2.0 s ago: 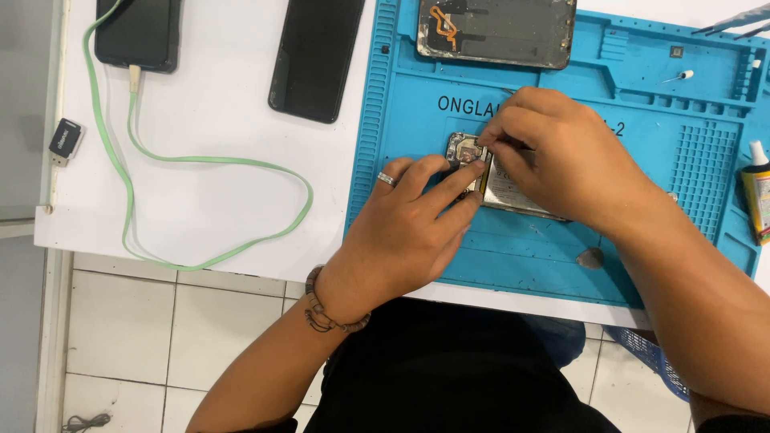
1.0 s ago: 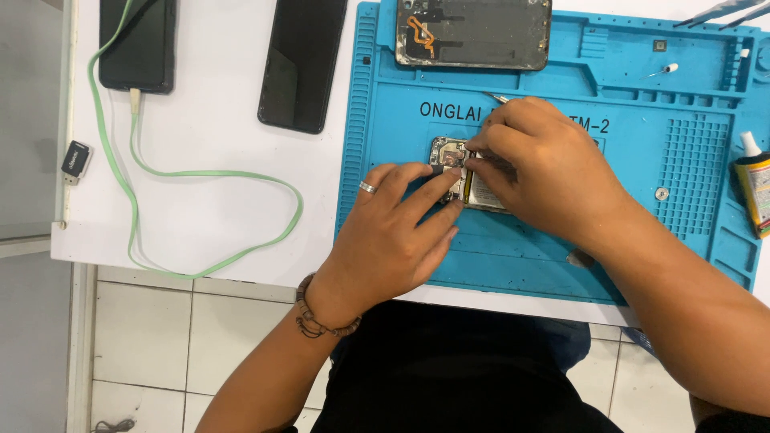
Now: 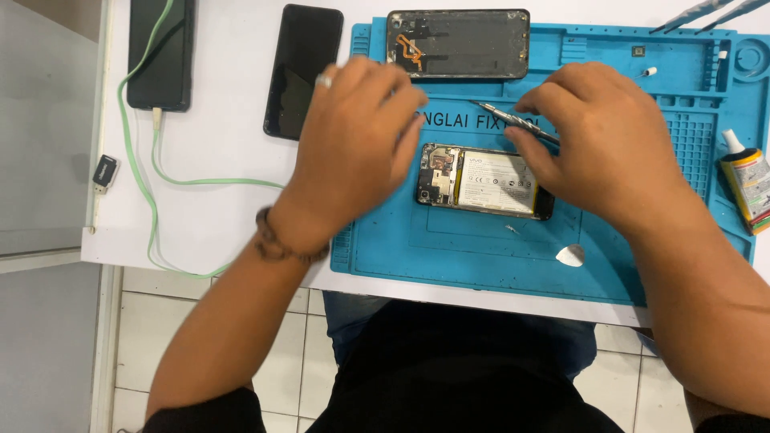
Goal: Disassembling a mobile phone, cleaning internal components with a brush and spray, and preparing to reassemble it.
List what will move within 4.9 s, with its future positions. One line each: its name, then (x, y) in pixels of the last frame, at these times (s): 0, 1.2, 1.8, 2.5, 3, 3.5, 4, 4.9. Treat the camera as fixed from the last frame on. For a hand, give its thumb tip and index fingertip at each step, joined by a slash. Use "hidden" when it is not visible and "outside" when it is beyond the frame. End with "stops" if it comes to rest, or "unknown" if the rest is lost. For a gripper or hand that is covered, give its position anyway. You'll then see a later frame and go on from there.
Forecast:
silver precision screwdriver: (520, 123) (570, 76) (591, 95) (563, 122) (583, 95) (517, 115) (508, 119) (493, 127)
left hand: (419, 114)/(417, 105) (451, 51)/(452, 66) (455, 105)/(462, 110) (454, 103)/(462, 104) (449, 116)/(459, 107) (449, 197)/(456, 171) (449, 187)/(456, 172) (443, 182)/(446, 183)
right hand: (512, 131)/(528, 107) (568, 78)/(589, 62) (599, 85)/(665, 66) (540, 128)/(597, 131) (574, 85)/(646, 69) (503, 118)/(534, 71) (495, 118)/(512, 75) (488, 132)/(498, 107)

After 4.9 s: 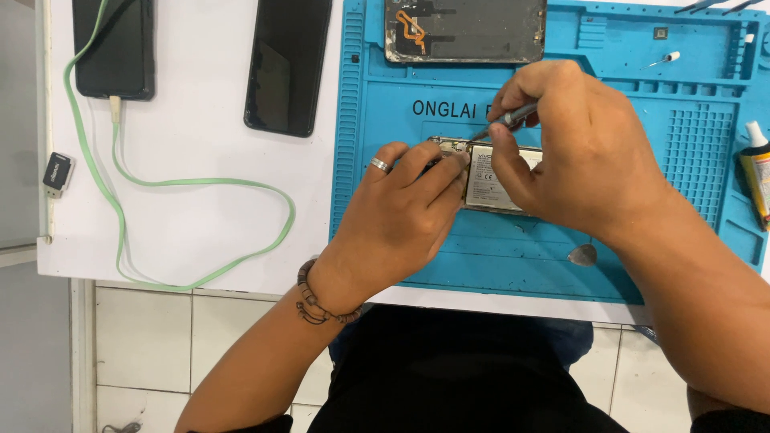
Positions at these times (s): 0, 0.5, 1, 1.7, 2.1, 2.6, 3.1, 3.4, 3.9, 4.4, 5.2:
silver precision screwdriver: (505, 121) (501, 128) (502, 126) (589, 98) (586, 93) (588, 101) (649, 96) (648, 103) (623, 111) (599, 114) (516, 156)
left hand: (452, 184)/(456, 185) (446, 181)/(456, 180) (456, 187)/(460, 182) (458, 158)/(454, 135) (422, 7)/(419, 5) outside (469, 100)/(454, 52) (461, 119)/(449, 78) (468, 120)/(455, 86) (484, 133)/(479, 95) (457, 187)/(462, 145)
right hand: (501, 127)/(516, 102) (462, 136)/(512, 111) (470, 129)/(505, 112) (558, 92)/(625, 73) (562, 99)/(612, 82) (555, 104)/(608, 91) (622, 86)/(725, 72) (626, 90)/(739, 74) (590, 115)/(701, 92) (558, 116)/(654, 96) (498, 162)/(512, 136)

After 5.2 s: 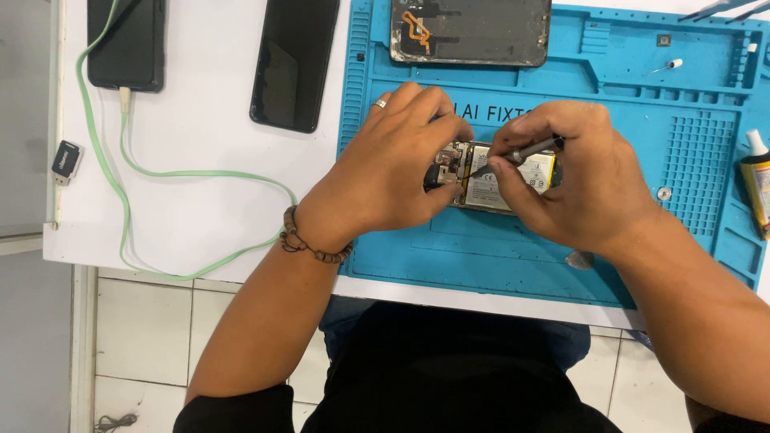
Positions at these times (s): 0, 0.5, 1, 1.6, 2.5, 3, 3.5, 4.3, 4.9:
silver precision screwdriver: (516, 156) (498, 168) (491, 169) (478, 175) (477, 176) (481, 171) (477, 170) (554, 137) (577, 141)
left hand: (457, 185)/(463, 143) (468, 187)/(463, 147) (460, 186)/(466, 147) (405, 89)/(422, 65) outside/(401, 11) outside (418, 98)/(435, 55) (429, 149)/(431, 111) (444, 170)/(440, 116)
right hand: (498, 161)/(513, 136) (466, 175)/(493, 153) (480, 167)/(496, 153) (456, 177)/(486, 163) (478, 178)/(487, 169) (475, 179)/(493, 162) (467, 175)/(482, 158) (517, 144)/(583, 111) (545, 141)/(648, 117)

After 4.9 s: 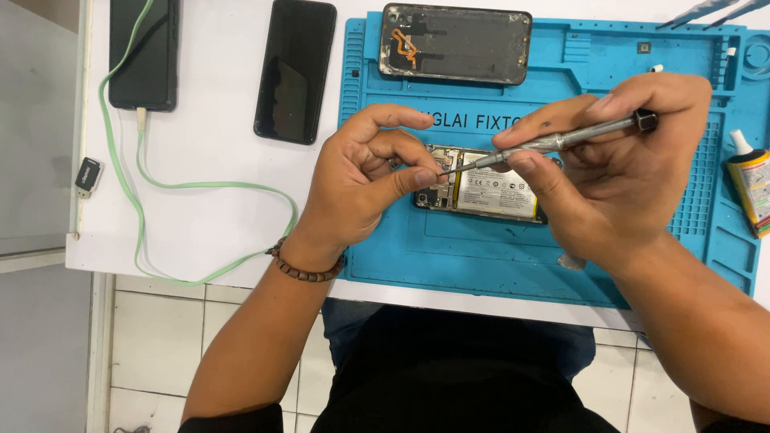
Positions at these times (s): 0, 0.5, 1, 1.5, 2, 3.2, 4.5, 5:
silver precision screwdriver: (549, 143) (532, 150) (504, 178) (493, 186) (481, 200) hidden hidden hidden
left hand: (430, 174)/(426, 124) (438, 171)/(430, 126) (448, 183)/(445, 145) (451, 197)/(450, 153) (453, 197)/(452, 154) (451, 197)/(449, 155) (461, 192)/(451, 155) (459, 189)/(456, 158)
right hand: (522, 144)/(609, 118) (507, 166)/(578, 136) (486, 191)/(503, 154) (482, 199)/(474, 179) (466, 205)/(470, 186) (440, 210)/(479, 206) (441, 209)/(464, 195) (467, 203)/(449, 204)

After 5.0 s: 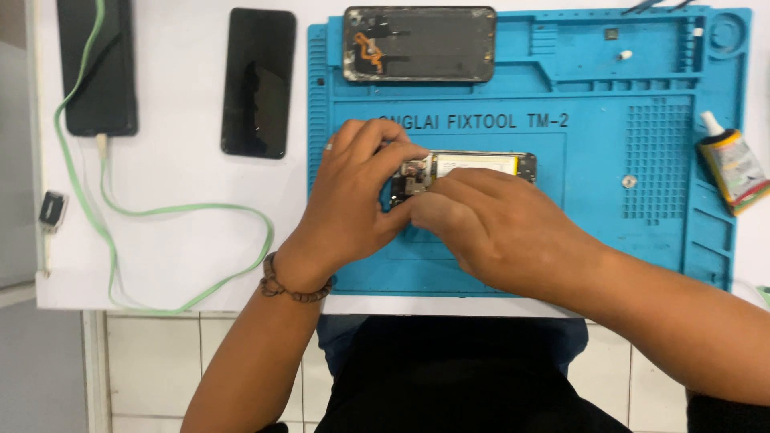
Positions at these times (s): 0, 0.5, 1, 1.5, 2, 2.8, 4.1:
silver precision screwdriver: hidden (514, 117) (526, 109) (546, 103) stops
wooden desk drawer: hidden outside outside outside outside (752, 371) (752, 371)
left hand: (432, 194)/(426, 162) (431, 226)/(431, 157) (423, 225)/(431, 163) (432, 222)/(433, 165) (427, 212)/(426, 172) (343, 184)/(341, 138) (380, 150)/(375, 74)
right hand: (439, 208)/(420, 212) (540, 125)/(561, 127) (558, 125)/(557, 111) outside outside/(753, 350) (745, 339)/(732, 325) (704, 211)/(705, 187)

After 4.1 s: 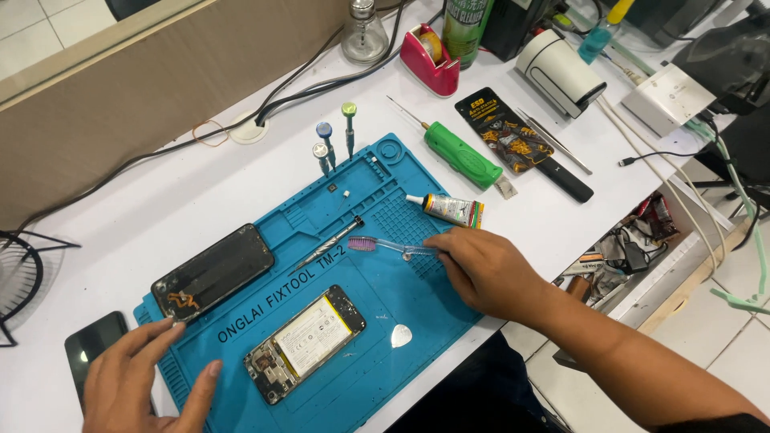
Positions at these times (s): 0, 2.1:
clear toothbrush with purple bristles: (403, 249) (264, 298)
left hand: (219, 366)/(182, 323) (270, 318)/(293, 302)

